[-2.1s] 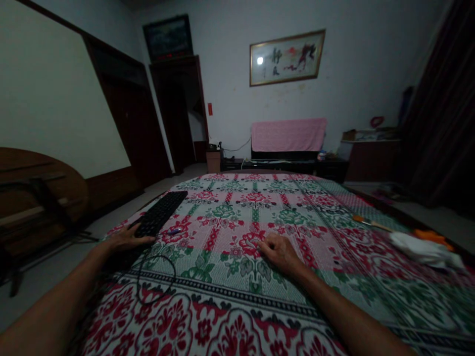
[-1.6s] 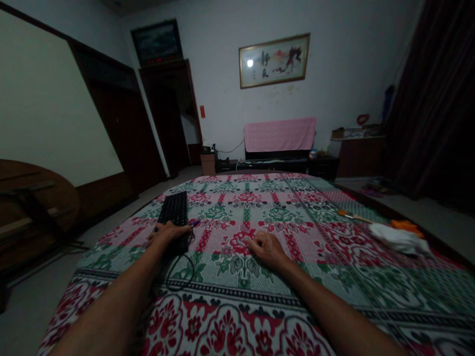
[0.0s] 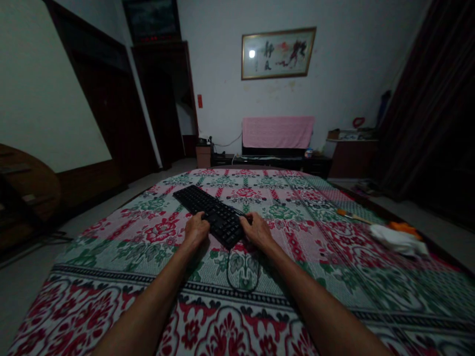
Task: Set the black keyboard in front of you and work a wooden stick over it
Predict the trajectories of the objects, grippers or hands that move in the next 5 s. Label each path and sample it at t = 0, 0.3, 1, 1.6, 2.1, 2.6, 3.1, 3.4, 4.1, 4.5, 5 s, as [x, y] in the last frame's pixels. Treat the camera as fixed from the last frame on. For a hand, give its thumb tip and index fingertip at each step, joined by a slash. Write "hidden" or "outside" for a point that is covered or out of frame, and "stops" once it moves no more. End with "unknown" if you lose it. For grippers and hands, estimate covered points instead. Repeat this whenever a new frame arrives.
black keyboard: [210, 212] [220, 210] [218, 213] [233, 224] [234, 226] [235, 229] stops
black keyboard cable: [243, 267] [266, 264] [282, 259] [299, 238] [308, 232] [311, 229] [292, 218] [293, 209] [294, 212] [295, 211] [291, 210]
left hand: [204, 222]/[204, 213] [214, 223]/[216, 214] [210, 220]/[214, 213] [190, 214]/[187, 207] [187, 212]/[182, 211] stops

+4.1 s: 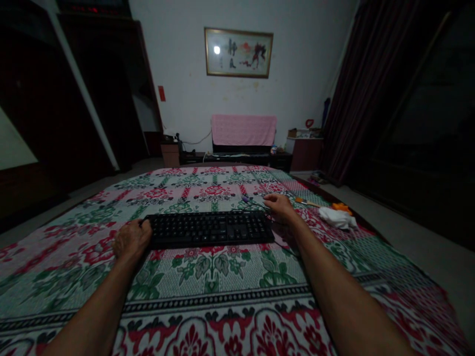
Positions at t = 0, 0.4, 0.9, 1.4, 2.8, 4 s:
right hand: [265, 203]/[263, 200] [247, 236]/[249, 234] [262, 205]/[262, 204] [260, 206]/[256, 206] [269, 203]/[266, 206] [264, 204]/[265, 213]

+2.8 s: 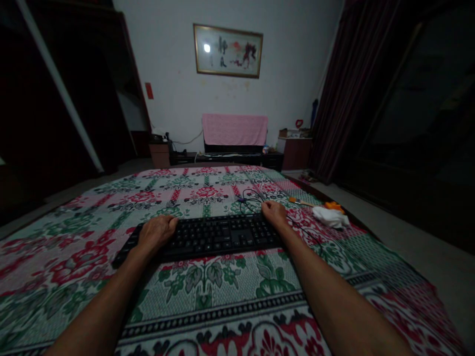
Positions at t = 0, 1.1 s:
left hand: [177, 218]/[175, 225] [150, 218]/[147, 220]

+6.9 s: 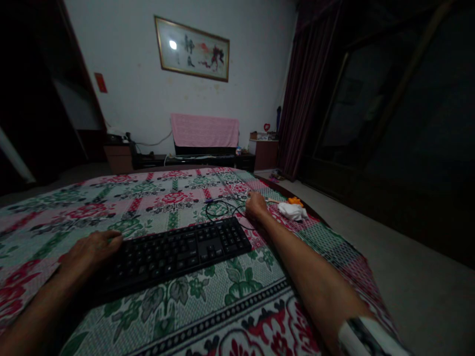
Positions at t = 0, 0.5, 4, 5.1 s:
wooden stick brush: [272, 201] [266, 200] [286, 190] [275, 184]
white cloth: [292, 211] [292, 211] [274, 213] [273, 217]
orange cloth: [295, 201] [295, 201] [269, 199] [259, 204]
left hand: [121, 236]/[121, 240] [122, 238]/[119, 251] stops
right hand: [249, 200]/[248, 197] [266, 205]/[267, 201] [276, 193]/[273, 198] [266, 193]/[263, 191]

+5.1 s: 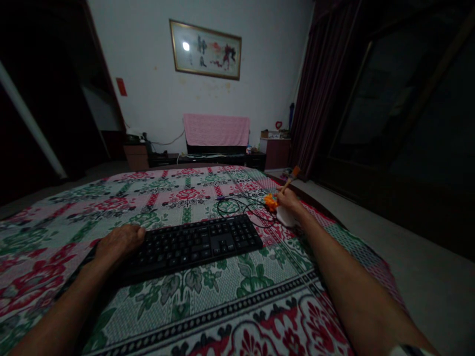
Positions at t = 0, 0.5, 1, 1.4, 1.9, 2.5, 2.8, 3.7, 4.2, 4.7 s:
wooden stick brush: [288, 182] [260, 178] [226, 203] [219, 203] [217, 201] [219, 201] [222, 202] [214, 206] [184, 205] [142, 222]
left hand: [142, 229]/[139, 239] [143, 229]/[138, 239] [142, 228]/[139, 239] [142, 229]/[140, 239] [139, 228]/[140, 233] [120, 235]/[118, 243] [124, 237]/[120, 246] [124, 239]/[123, 244] [119, 244]/[123, 239] [118, 241]/[124, 236]
right hand: [277, 191]/[275, 190] [273, 186]/[268, 180] [237, 203]/[233, 202] [222, 194]/[220, 197] [213, 205]/[214, 210] [215, 205]/[216, 211] [218, 207]/[219, 213] [207, 212]/[206, 215] [176, 205]/[176, 211] [136, 225]/[134, 226]

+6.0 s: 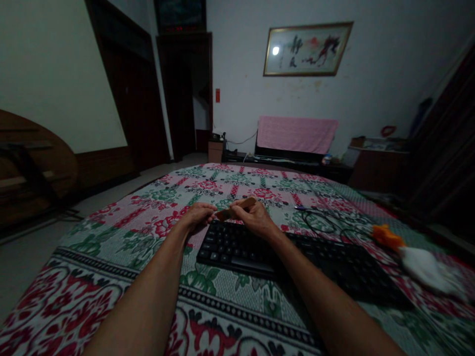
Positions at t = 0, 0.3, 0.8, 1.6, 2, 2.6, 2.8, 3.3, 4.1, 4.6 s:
left hand: [215, 214]/[218, 210] [215, 214]/[218, 211] [215, 214]/[218, 210] [217, 219]/[219, 217] [213, 222]/[217, 220] [213, 221]/[217, 220] [213, 221]/[217, 220] [213, 221]/[217, 219] stops
right hand: [233, 206]/[229, 209] [231, 212]/[228, 219] [231, 212]/[230, 221] [237, 217]/[235, 216] [232, 218]/[228, 214] [233, 216]/[229, 214] [230, 220]/[225, 218] [232, 219]/[226, 217] [233, 217]/[228, 215] [237, 220]/[231, 219]

